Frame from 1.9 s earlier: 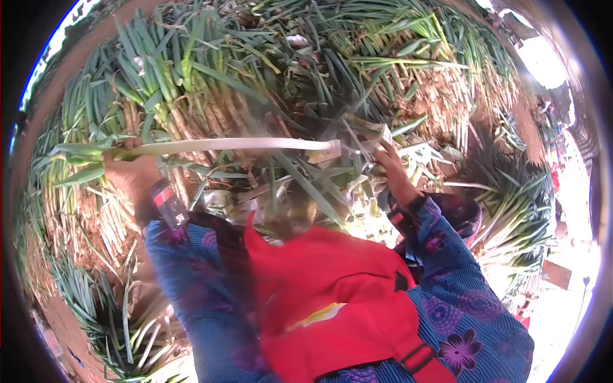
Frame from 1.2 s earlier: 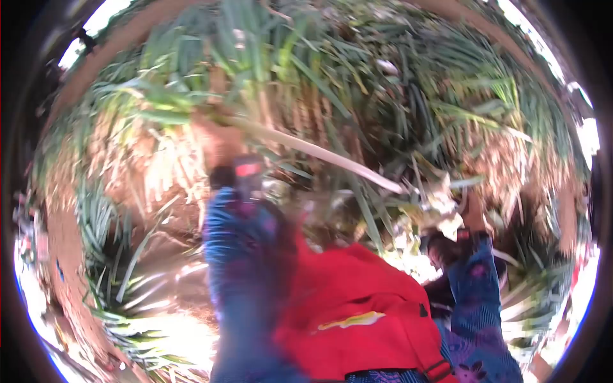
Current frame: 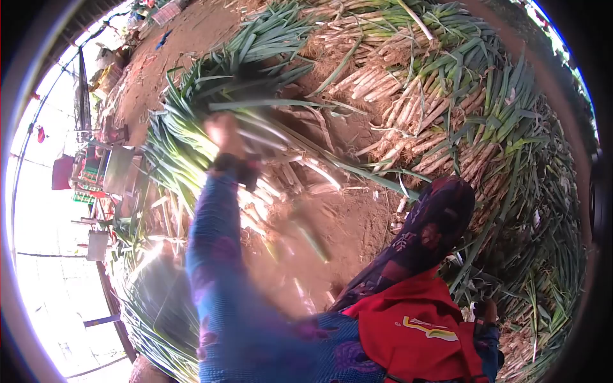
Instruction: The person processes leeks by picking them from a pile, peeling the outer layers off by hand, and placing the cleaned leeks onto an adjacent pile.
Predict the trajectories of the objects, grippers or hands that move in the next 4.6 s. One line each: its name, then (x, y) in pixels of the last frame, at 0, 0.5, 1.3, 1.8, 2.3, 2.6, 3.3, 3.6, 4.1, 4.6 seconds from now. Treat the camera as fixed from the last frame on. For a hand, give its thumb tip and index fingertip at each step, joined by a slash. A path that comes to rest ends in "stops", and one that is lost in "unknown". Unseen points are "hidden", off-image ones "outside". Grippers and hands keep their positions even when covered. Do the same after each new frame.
large leek with long green leaves: hidden hidden (549, 219) (545, 226) (544, 278) (548, 306) (572, 304) (572, 276) (572, 292) (572, 295)
left hand: (236, 112)/(232, 112) (542, 167)/(542, 163) (535, 211)/(535, 211) (536, 215)/(535, 215) (533, 246)/(530, 246) (524, 290)/(519, 291) (566, 285)/(567, 279) (564, 258)/(563, 249) (546, 270)/(545, 264) (543, 271)/(544, 266)
right hand: (487, 298)/(482, 298) (484, 271)/(479, 272) (489, 241)/(482, 243) (506, 251)/(497, 257) (526, 336)/(523, 343) (533, 368)/(528, 374) (509, 359)/(509, 354) (543, 291)/(543, 284) (538, 274)/(540, 268) (536, 273)/(537, 270)

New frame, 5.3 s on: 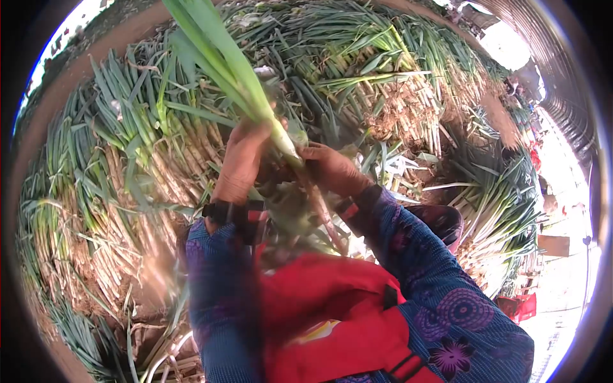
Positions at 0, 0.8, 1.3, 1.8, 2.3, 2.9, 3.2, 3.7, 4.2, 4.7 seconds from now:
large leek with long green leaves: (273, 129) (191, 129) (181, 116) (156, 133) (155, 134) (164, 143) (174, 148) (184, 148) (184, 145) (195, 141)
left hand: (266, 119)/(271, 106) (178, 116)/(193, 107) (199, 116)/(208, 103) (171, 133)/(186, 120) (193, 121)/(195, 114) (131, 147)/(132, 146) (191, 123)/(204, 117) (213, 136)/(220, 114) (215, 138)/(222, 117) (227, 140)/(236, 121)
right hand: (299, 149)/(283, 155) (379, 181)/(383, 175) (262, 154)/(253, 149) (254, 163)/(254, 135) (250, 163)/(243, 150) (272, 165)/(261, 154) (254, 156)/(246, 164) (256, 150)/(249, 159) (260, 149)/(250, 157) (268, 145)/(254, 160)

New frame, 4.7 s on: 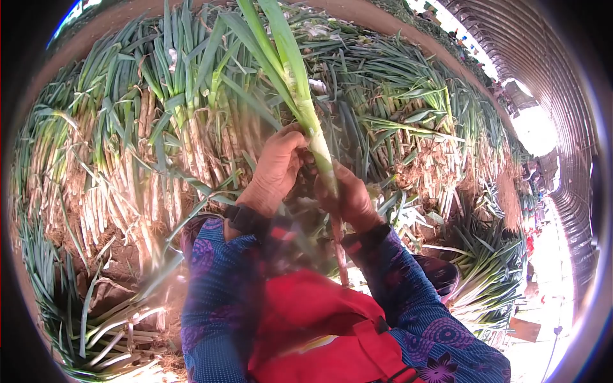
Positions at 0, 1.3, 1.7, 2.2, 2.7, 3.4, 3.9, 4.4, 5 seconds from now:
large leek with long green leaves: (314, 132) (307, 142) (310, 145) (298, 144) (260, 137) (239, 142) (245, 155) (240, 158) (260, 151)
left hand: (304, 141)/(316, 126) (298, 121)/(304, 107) (303, 124)/(307, 109) (290, 115)/(288, 110) (231, 97)/(224, 97) (227, 112)/(221, 106) (244, 120)/(237, 115) (212, 109)/(208, 111) (243, 123)/(248, 120)
right hand: (337, 162)/(315, 169) (330, 179)/(328, 167) (328, 181)/(331, 174) (335, 201)/(342, 196) (379, 250)/(379, 245) (314, 165)/(310, 154) (261, 159)/(265, 151) (392, 199)/(388, 198) (312, 190)/(309, 179)

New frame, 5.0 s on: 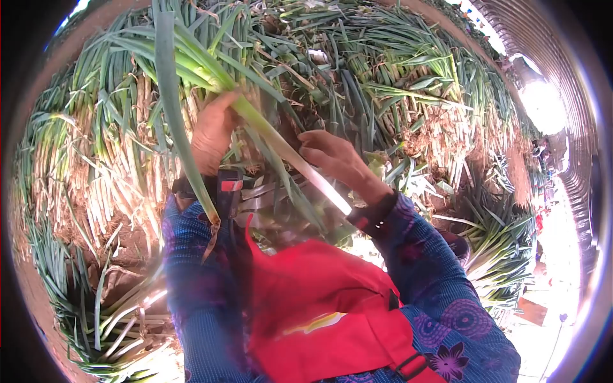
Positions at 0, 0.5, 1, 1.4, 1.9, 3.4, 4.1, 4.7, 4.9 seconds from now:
large leek with long green leaves: (254, 117) (261, 119) (269, 118) (268, 106) (259, 111) (236, 128) (220, 123) (220, 127) (211, 115)
left hand: (234, 90)/(240, 87) (244, 90)/(252, 88) (252, 87)/(265, 86) (246, 78)/(251, 76) (237, 79)/(240, 78) (190, 88)/(183, 90) (165, 96)/(166, 96) (148, 111)/(153, 113) (155, 103)/(158, 102)
right hand: (310, 152)/(307, 142) (295, 145)/(291, 141) (300, 147)/(297, 153) (303, 151)/(298, 144) (296, 159)/(296, 141) (354, 158)/(359, 158) (388, 215)/(387, 195) (384, 182)/(376, 182) (398, 193)/(402, 188)

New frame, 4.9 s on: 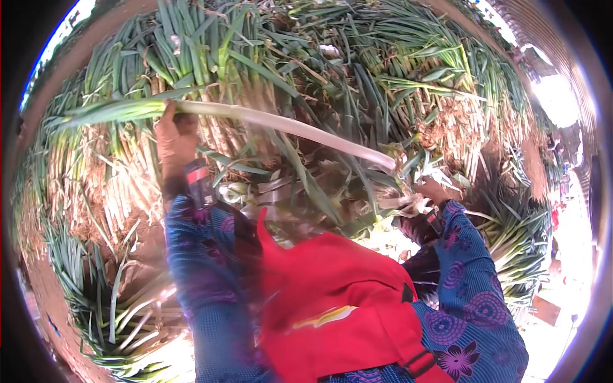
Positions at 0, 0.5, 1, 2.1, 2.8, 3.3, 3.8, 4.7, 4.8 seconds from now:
large leek with long green leaves: (225, 110) (246, 117) (263, 119) (247, 130) (253, 130) (250, 130) (250, 133) (238, 128) (242, 129)
left hand: (170, 101)/(173, 100) (206, 82)/(218, 78) (227, 84)/(231, 84) (209, 90)/(221, 85) (219, 88)/(227, 86) (217, 88)/(220, 89) (207, 90)/(217, 89) (181, 103)/(188, 93) (183, 103)/(194, 92)
right hand: (413, 184)/(417, 180) (317, 144)/(310, 134) (292, 140)/(294, 134) (383, 167)/(384, 165) (319, 184)/(322, 180) (317, 185)/(318, 183) (329, 170)/(328, 170) (412, 192)/(413, 189) (408, 189)/(408, 187)

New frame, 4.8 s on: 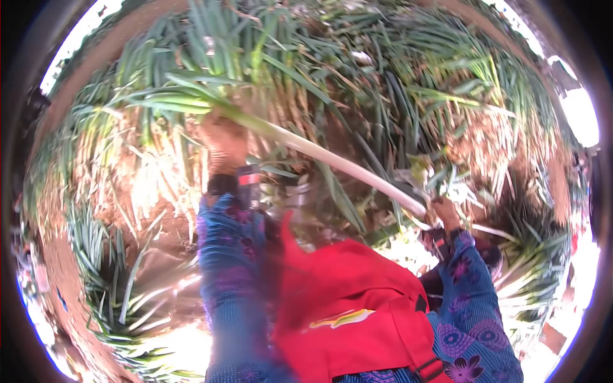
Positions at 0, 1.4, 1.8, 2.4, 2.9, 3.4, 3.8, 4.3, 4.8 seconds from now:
large leek with long green leaves: (273, 132) (150, 330) (150, 330) (150, 330) (148, 338) (160, 352) hidden hidden hidden
left hand: (216, 105)/(227, 95) (140, 299)/(140, 295) (191, 171)/(190, 151) (160, 299)/(147, 297) (164, 310)/(159, 306) (194, 330)/(184, 324) (169, 198)/(163, 183) (280, 94)/(276, 90) (294, 95)/(293, 90)
right hand: (432, 203)/(433, 201) (377, 198)/(376, 200) (392, 208)/(391, 207) (390, 209)/(390, 210) (384, 199)/(387, 198) (392, 203)/(393, 203) (352, 198)/(356, 201) (327, 166)/(333, 160) (348, 237)/(350, 234)

